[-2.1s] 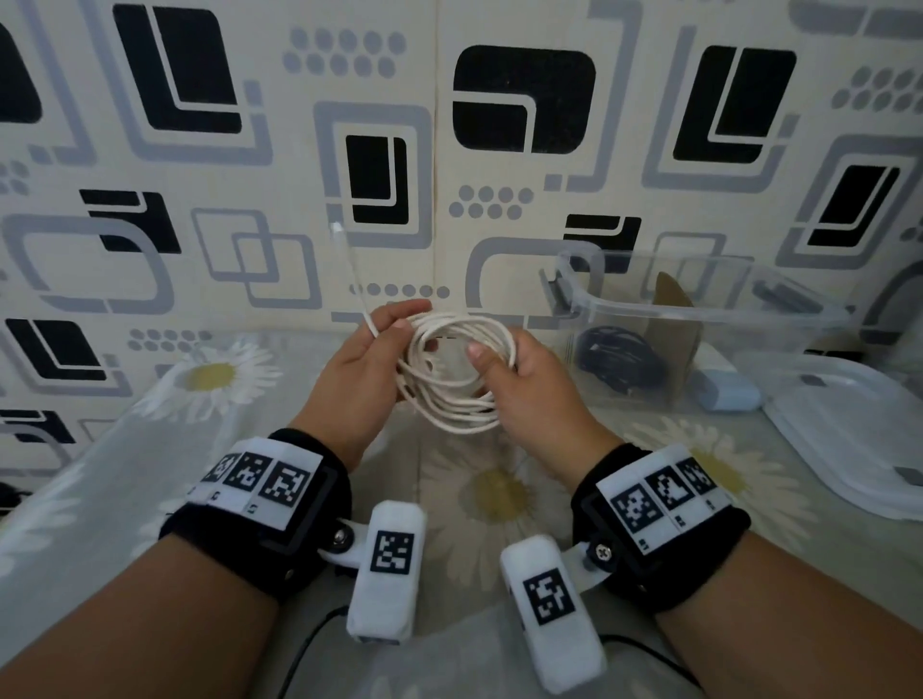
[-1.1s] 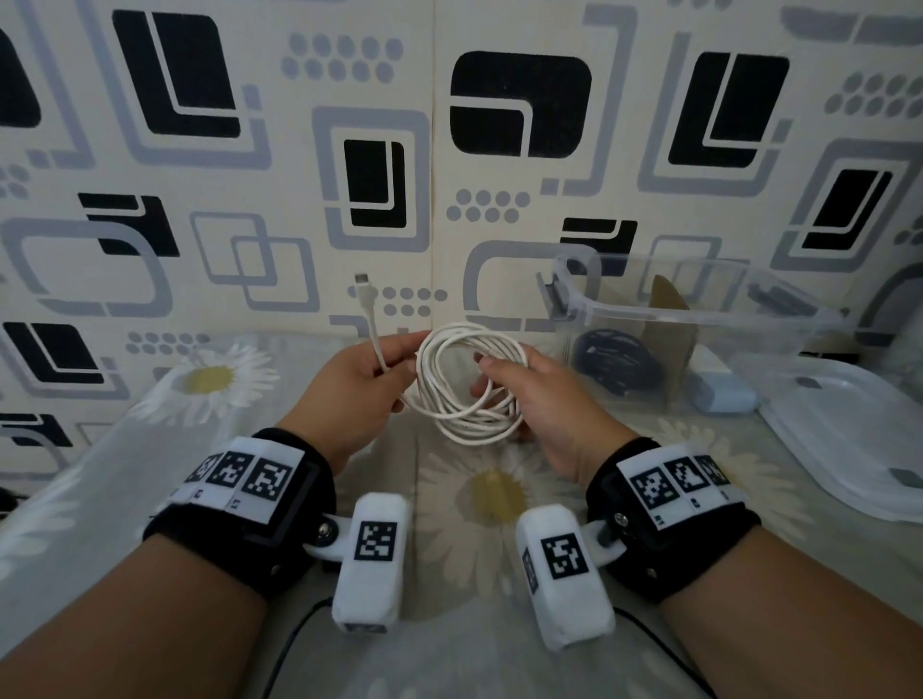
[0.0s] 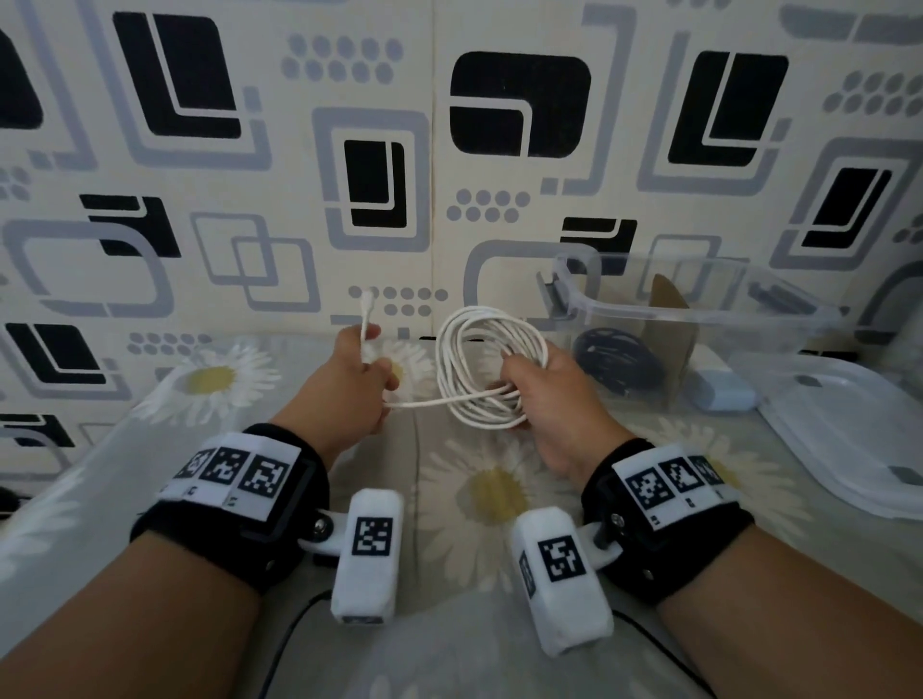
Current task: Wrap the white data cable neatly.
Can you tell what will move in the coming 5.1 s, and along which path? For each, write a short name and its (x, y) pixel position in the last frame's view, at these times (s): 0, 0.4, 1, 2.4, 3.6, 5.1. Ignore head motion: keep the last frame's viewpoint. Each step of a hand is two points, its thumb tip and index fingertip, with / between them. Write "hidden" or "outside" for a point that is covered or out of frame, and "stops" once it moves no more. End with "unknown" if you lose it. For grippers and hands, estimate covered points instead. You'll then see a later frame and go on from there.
white data cable: (489, 366) (490, 362) (475, 373) (474, 371) (484, 352) (459, 337)
left hand: (381, 353)/(385, 327) (436, 375)/(449, 393) (432, 362)/(410, 369) (426, 351)/(433, 335) (428, 358)/(448, 339) (424, 350)/(421, 309)
right hand: (500, 362)/(490, 351) (488, 355)/(494, 365) (471, 376)/(464, 377) (473, 360)/(469, 383) (475, 359)/(461, 371) (496, 334)/(474, 336)

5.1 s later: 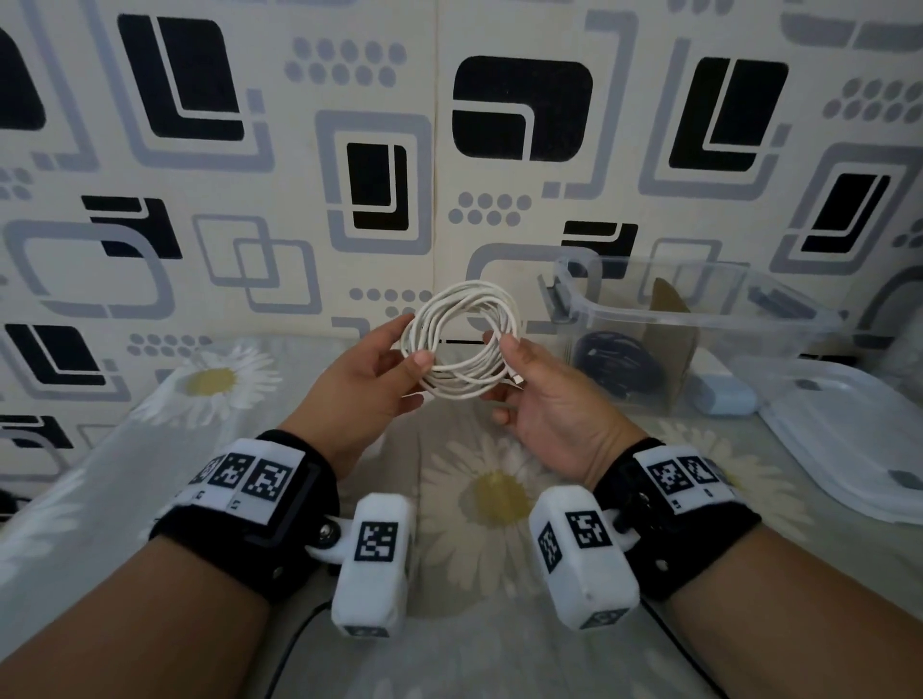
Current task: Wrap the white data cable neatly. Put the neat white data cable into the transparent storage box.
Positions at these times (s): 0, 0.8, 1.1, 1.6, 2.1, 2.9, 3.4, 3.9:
white data cable: (461, 340) (454, 333) (449, 320) (553, 223) (699, 110) (651, 223) (622, 296) (595, 331)
left hand: (427, 352)/(423, 312) (448, 361)/(442, 306) (445, 346)/(433, 302) (540, 240)/(530, 212) (684, 163)/(631, 95) (581, 231)/(570, 231) (572, 266)/(568, 250) (570, 270)/(566, 251)
right hand: (499, 337)/(477, 339) (476, 358)/(478, 334) (475, 351)/(470, 329) (614, 200)/(558, 252) (704, 137)/(703, 152) (666, 221)/(674, 237) (637, 286)/(666, 288) (626, 332)/(641, 317)

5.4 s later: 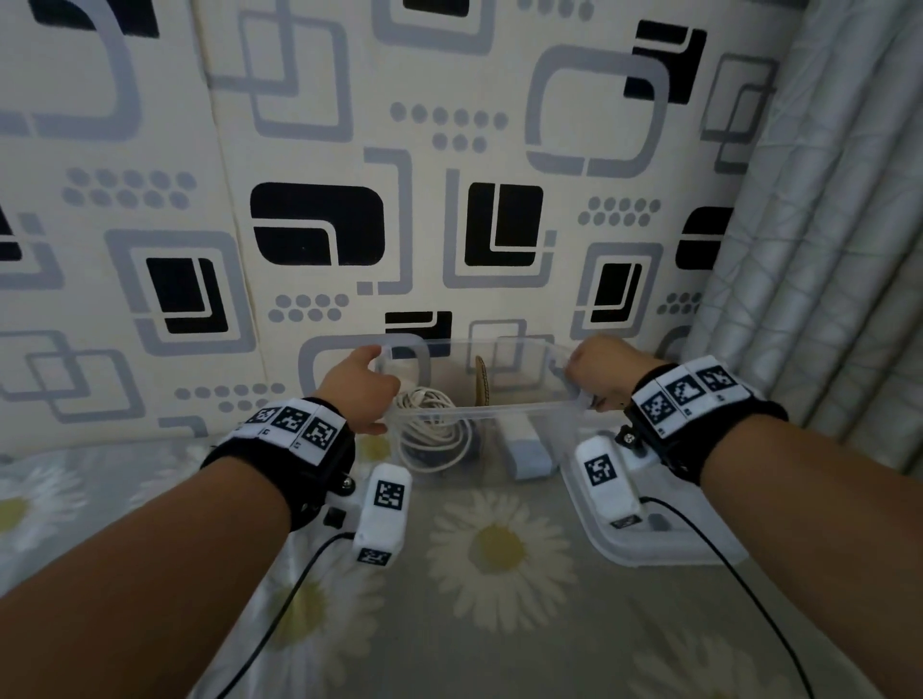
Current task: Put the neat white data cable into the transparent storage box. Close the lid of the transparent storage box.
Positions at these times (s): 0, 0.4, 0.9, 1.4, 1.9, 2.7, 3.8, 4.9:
transparent storage box: (482, 414) (478, 422) (405, 462) (346, 502) (352, 518) stops
white box lid with grey handle: (656, 512) (656, 512) (656, 512) (656, 512) (656, 512) (662, 513) (679, 503) (493, 377)
left hand: (393, 384)/(381, 348) (380, 388)/(368, 360) (289, 406)/(281, 370) (232, 435)/(226, 395) (240, 404)/(227, 374) (615, 399)/(614, 370) (639, 495)/(592, 494) (387, 356)/(381, 332)

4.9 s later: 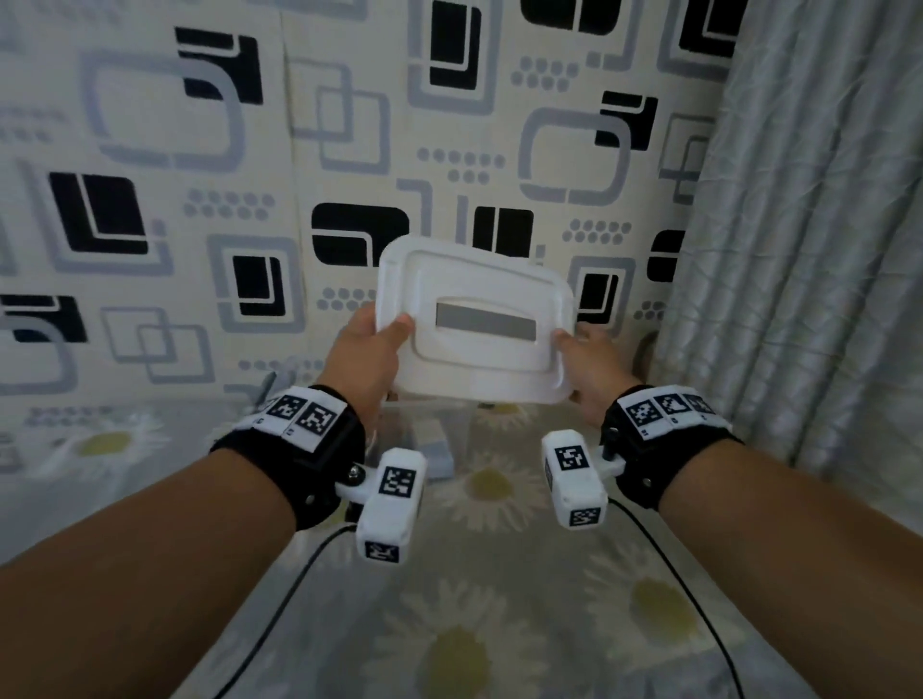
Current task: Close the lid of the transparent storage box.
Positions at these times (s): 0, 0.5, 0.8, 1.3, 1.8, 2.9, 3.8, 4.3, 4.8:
white box lid with grey handle: (476, 321) (381, 335) (363, 351) (366, 367) (371, 372) (372, 376) (380, 376) (367, 377) (364, 377)
left hand: (405, 310)/(402, 299) (289, 318)/(299, 339) (277, 338)/(288, 354) (288, 354)/(277, 393) (295, 360)/(279, 389) (294, 364)/(268, 343) (404, 366)/(411, 360) (430, 380)/(440, 370) (430, 380)/(441, 370)
right hand: (549, 326)/(565, 323) (469, 328)/(481, 321) (453, 338)/(465, 334) (457, 362)/(464, 377) (464, 363)/(459, 350) (466, 367)/(457, 354) (454, 372)/(463, 387) (453, 373)/(461, 383) (461, 368)/(464, 378)

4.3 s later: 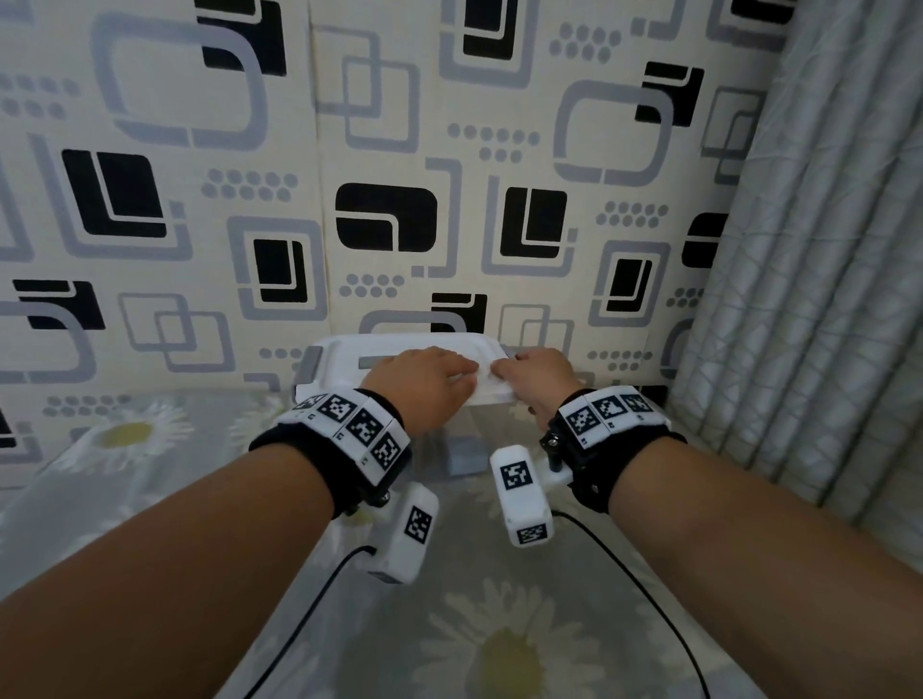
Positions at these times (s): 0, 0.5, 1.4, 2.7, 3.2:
transparent storage box: (427, 429) (427, 429) (409, 424) (252, 413) (212, 406)
white box lid with grey handle: (408, 368) (406, 368) (410, 367) (245, 351) (206, 351)
left hand: (469, 371)/(477, 361) (469, 371)/(479, 360) (312, 348)/(297, 362) (145, 366)/(166, 391) (101, 362)/(122, 383)
right hand: (489, 364)/(496, 374) (498, 358)/(500, 369) (487, 359)/(485, 388) (308, 349)/(320, 375) (266, 341)/(287, 370)

